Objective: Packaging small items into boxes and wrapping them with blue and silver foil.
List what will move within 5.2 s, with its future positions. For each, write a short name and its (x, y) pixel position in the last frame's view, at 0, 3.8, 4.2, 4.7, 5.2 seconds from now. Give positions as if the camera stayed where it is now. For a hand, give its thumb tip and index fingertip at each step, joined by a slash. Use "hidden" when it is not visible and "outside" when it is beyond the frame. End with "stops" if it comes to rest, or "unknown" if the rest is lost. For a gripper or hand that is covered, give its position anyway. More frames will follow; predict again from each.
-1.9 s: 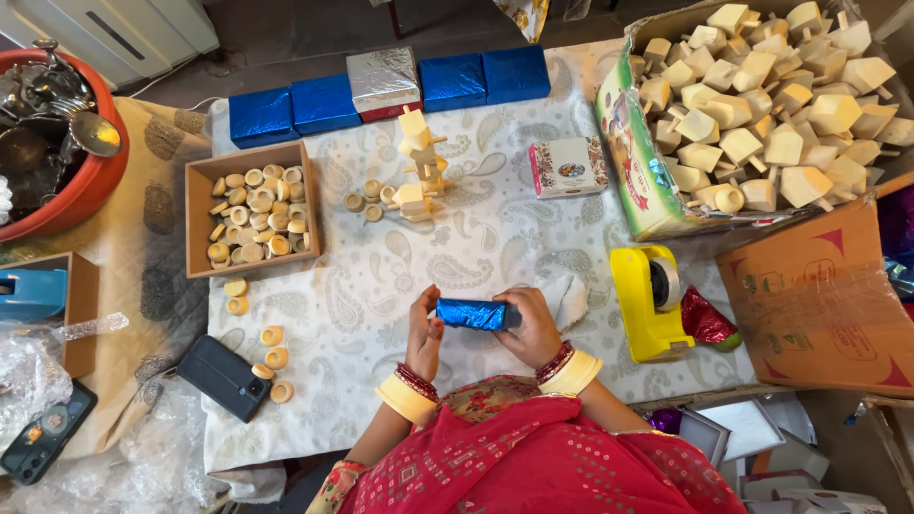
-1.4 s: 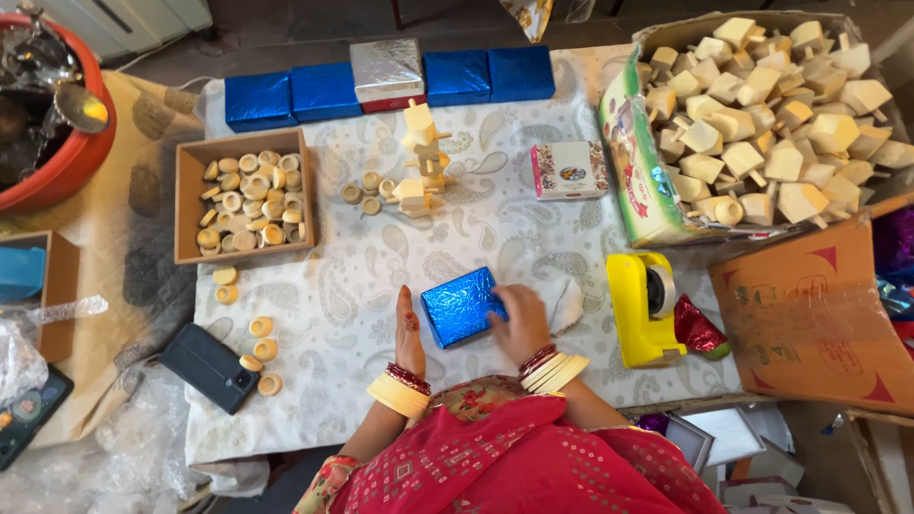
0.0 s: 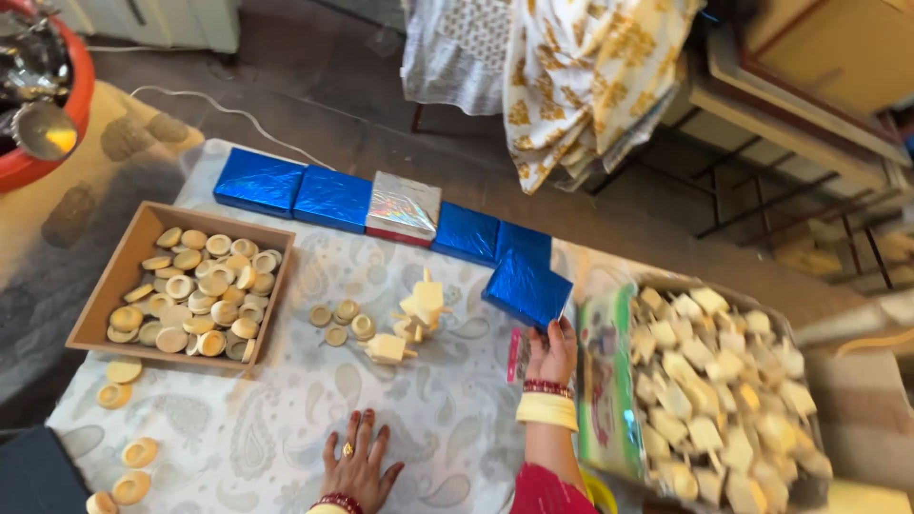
blue foil-wrapped box: (527, 290) (480, 221) stops
left hand: (398, 463)/(382, 426) (399, 494)/(404, 475) (373, 464)/(379, 458) (379, 469)/(385, 461) (370, 492)/(381, 477)

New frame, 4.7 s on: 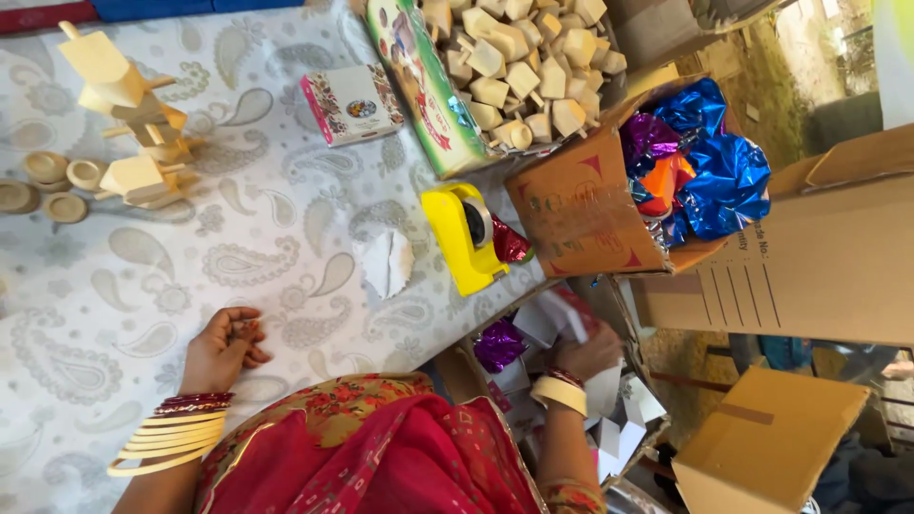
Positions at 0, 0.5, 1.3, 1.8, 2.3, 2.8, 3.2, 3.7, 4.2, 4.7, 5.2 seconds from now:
white wiping cloth: (387, 264) (392, 270) (400, 278) (281, 304) (276, 355) (244, 314) (231, 223) (209, 255) (190, 364) (300, 255) (336, 293)
white cardboard box tray: (568, 314) (386, 289) (260, 302) (265, 340) (277, 292) (232, 280) (251, 300) (219, 337) (240, 369) (221, 388) (223, 322)
left hand: (253, 327)/(256, 318) (256, 348)/(258, 331) (261, 343)/(263, 342) (269, 334)/(261, 326) (229, 318)/(246, 298) (195, 301)/(219, 280) (232, 307)/(258, 301) (230, 343)/(235, 327) (243, 358)/(254, 313) (253, 412)/(218, 388) (195, 343)/(136, 306)
right hand: (584, 337)/(597, 323) (415, 293)/(425, 266) (401, 293)/(388, 279) (315, 347)/(280, 340) (280, 390)/(247, 362) (249, 345)/(219, 311) (231, 250)/(196, 233) (198, 305)/(173, 257) (159, 418)/(137, 403) (278, 265)/(263, 273) (329, 310)/(301, 304)

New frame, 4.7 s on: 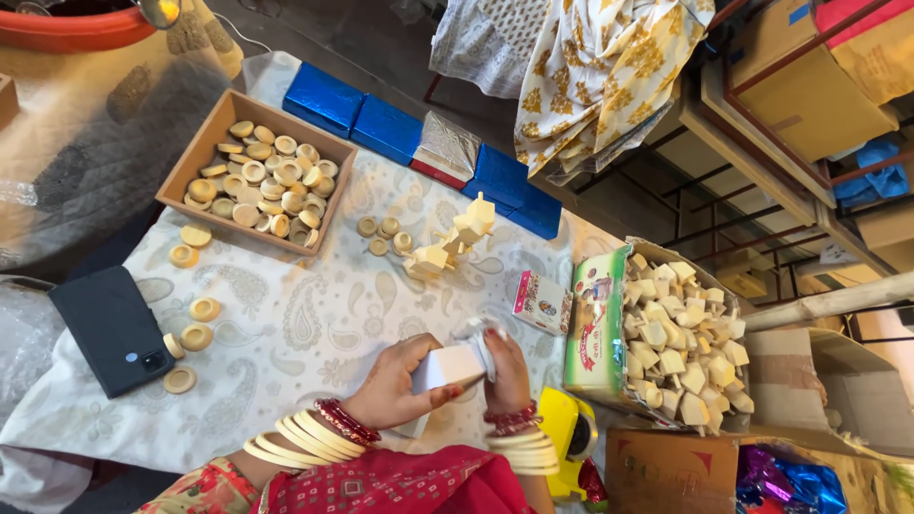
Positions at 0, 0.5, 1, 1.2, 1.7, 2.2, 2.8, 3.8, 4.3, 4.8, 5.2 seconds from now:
white wiping cloth: (484, 343) (501, 380) (438, 358) hidden hidden hidden hidden hidden (473, 365) (424, 334) hidden
white cardboard box tray: (448, 367) (457, 337) (426, 342) (430, 348) (424, 359) (422, 349) (412, 355) (395, 352) (390, 360) (408, 361) (428, 371)
left hand: (456, 393)/(441, 367) (424, 338)/(409, 297) (373, 307)/(433, 316) (395, 318)/(444, 334) (396, 324)/(437, 312) (399, 313)/(435, 317) (393, 318)/(423, 331) (394, 327)/(406, 295) (387, 347)/(407, 302) (425, 383)/(433, 320) (438, 354)/(441, 329)
right hand: (492, 335)/(478, 333) (520, 378)/(502, 362) (431, 375)/(431, 345) (425, 382)/(406, 372) (410, 398)/(400, 385) (417, 372)/(402, 357) (423, 343)/(425, 331) (388, 380)/(388, 346) (456, 375)/(456, 357) (429, 364)/(426, 326) (453, 359)/(459, 333)

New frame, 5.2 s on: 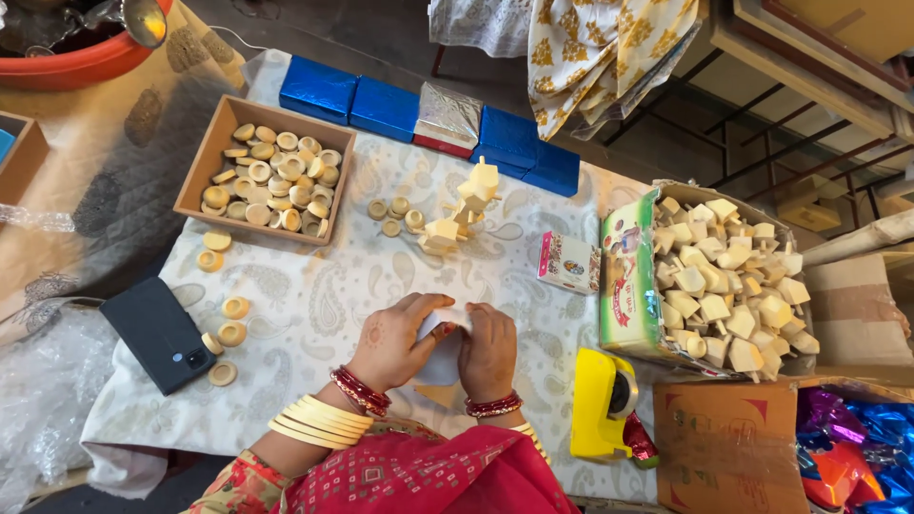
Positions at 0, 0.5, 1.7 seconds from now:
white cardboard box tray: (441, 344) (451, 328) (440, 350)
left hand: (447, 327)/(447, 302) (434, 343)/(438, 310) (446, 339)/(438, 306)

